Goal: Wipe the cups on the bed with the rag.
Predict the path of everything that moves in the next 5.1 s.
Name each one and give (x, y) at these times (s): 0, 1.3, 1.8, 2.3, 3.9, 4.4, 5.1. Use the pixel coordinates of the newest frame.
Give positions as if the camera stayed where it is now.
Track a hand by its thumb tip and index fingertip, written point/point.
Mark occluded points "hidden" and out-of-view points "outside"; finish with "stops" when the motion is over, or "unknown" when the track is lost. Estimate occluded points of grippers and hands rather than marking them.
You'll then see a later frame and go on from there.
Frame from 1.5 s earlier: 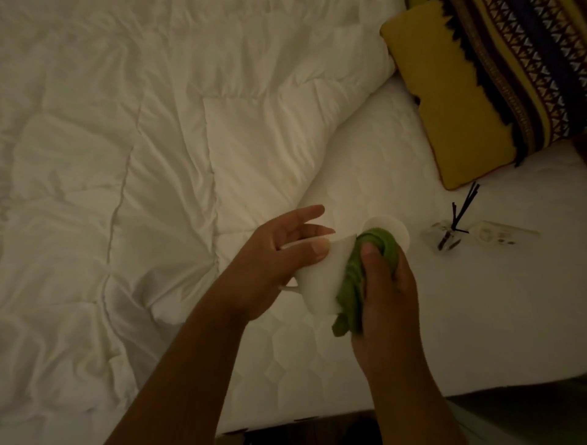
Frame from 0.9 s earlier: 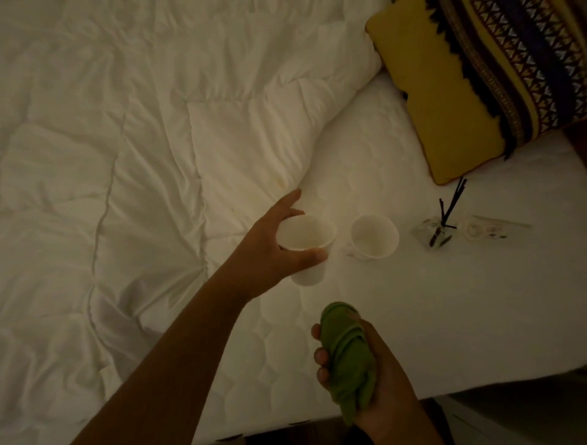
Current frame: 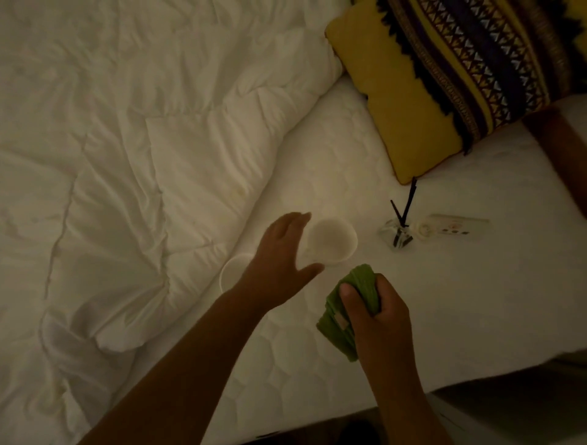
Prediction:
white cup with handle: (331, 240) (338, 244) (324, 235) (329, 245) (321, 273) (325, 235) (308, 257)
green rag: (349, 307) (377, 245) (365, 258) (365, 265) (358, 302) (327, 328) (370, 313)
left hand: (323, 265)/(305, 213) (356, 203)/(331, 165) (300, 189)/(326, 171) (326, 202)/(330, 174) (325, 235)/(333, 204) (355, 245)/(307, 180) (322, 273)/(310, 224)
right hand: (344, 284)/(350, 298) (389, 210)/(389, 203) (371, 216)/(347, 209) (379, 205)/(354, 207) (377, 251)/(347, 238) (306, 318)/(330, 302) (350, 301)/(371, 291)

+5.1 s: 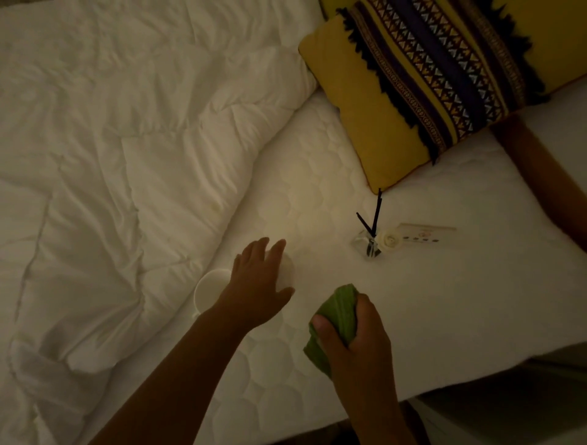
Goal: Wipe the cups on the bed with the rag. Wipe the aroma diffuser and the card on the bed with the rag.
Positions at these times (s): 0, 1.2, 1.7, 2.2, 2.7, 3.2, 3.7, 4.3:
white cup with handle: (281, 271) (269, 275) stops
green rag: (334, 326) (438, 275) (433, 232) (382, 241) (365, 258) (401, 261) (431, 269) (417, 290)
reed diffuser with white rose: (370, 243) (411, 238) (403, 234) (345, 243) (328, 226) (356, 249) (419, 270) (415, 231)
left hand: (294, 286)/(282, 237) (398, 237)/(398, 229) (399, 228)/(394, 209) (350, 228)/(359, 211) (347, 218)/(347, 214) (368, 236)/(368, 228) (411, 254)/(418, 234) (401, 212)/(408, 199)
right hand: (314, 315)/(335, 304) (427, 261)/(438, 254) (419, 209)/(423, 218) (380, 207)/(365, 195) (330, 256)/(361, 232) (379, 241)/(401, 218) (430, 232)/(392, 221) (431, 263)/(418, 248)

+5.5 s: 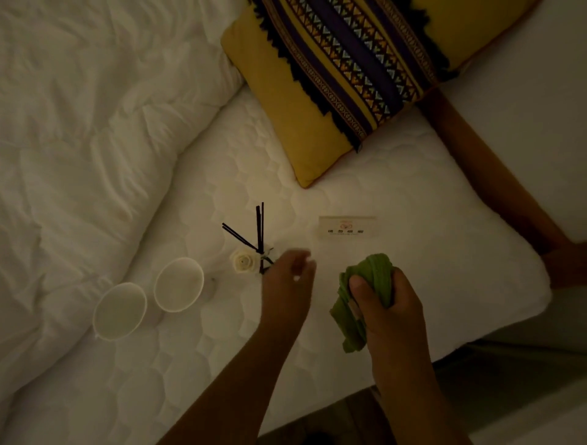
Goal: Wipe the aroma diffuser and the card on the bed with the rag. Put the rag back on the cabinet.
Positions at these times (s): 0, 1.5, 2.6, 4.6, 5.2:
green rag: (363, 295) (381, 264) (407, 330) (354, 426) hidden
no-smoking sign card: (348, 226) (331, 286) (336, 307) (305, 223) (305, 223)
left hand: (310, 261)/(310, 252) (294, 264)/(311, 277) (289, 277)/(314, 283) (319, 280)/(337, 277) unknown
right hand: (353, 277)/(355, 278) (365, 257)/(384, 249) (411, 301)/(401, 287) (324, 387)/(328, 347) unknown

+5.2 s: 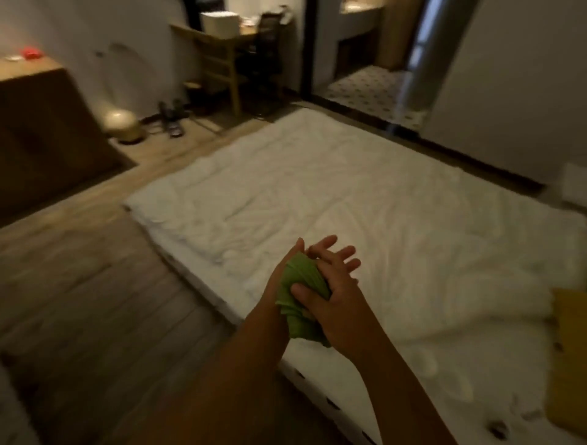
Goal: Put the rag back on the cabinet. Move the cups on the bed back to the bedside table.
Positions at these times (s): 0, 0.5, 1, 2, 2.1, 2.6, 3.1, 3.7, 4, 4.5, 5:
green rag: (303, 297) outside outside outside outside outside (5, 65) (8, 76) (10, 69) (10, 69) hidden
right hand: (291, 281)/(300, 248) outside outside outside outside outside (9, 58)/(12, 59) (14, 70)/(20, 67) (22, 59)/(26, 60) (59, 57)/(59, 58) (34, 97)/(38, 104)

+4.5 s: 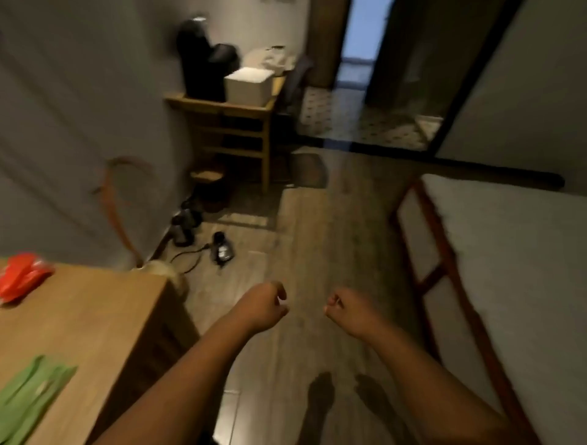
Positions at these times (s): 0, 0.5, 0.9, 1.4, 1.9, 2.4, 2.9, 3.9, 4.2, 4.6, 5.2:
left hand: (289, 304)/(286, 296) outside outside outside outside outside outside outside outside outside outside
right hand: (324, 308)/(330, 312) outside outside outside outside outside outside outside outside outside outside

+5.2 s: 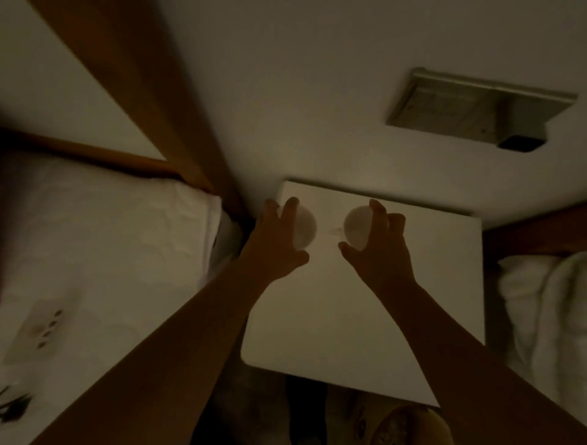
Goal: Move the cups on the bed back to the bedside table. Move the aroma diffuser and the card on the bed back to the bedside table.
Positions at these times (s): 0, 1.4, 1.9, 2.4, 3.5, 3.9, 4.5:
white cup with handle: (302, 227) (323, 200) stops
white cup with handle: (360, 228) hidden hidden hidden (381, 217) stops
reed diffuser with white rose: (13, 408) (13, 408) (13, 408) (0, 402) (419, 263) (429, 253) (417, 240)
no-smoking sign card: (39, 330) (39, 330) (39, 330) (40, 341) (460, 298) (479, 247) (466, 251)
left hand: (304, 254)/(294, 201) (140, 355)/(121, 324) (19, 442)/outside (22, 394)/outside (430, 282)/(421, 254) (431, 261)/(428, 235) (419, 251)/(431, 223)
right hand: (339, 246)/(374, 202) (140, 309)/(147, 264) (26, 352)/(1, 324) (37, 334)/(38, 325) (469, 301)/(468, 298) (486, 251)/(486, 249) (463, 257)/(475, 243)

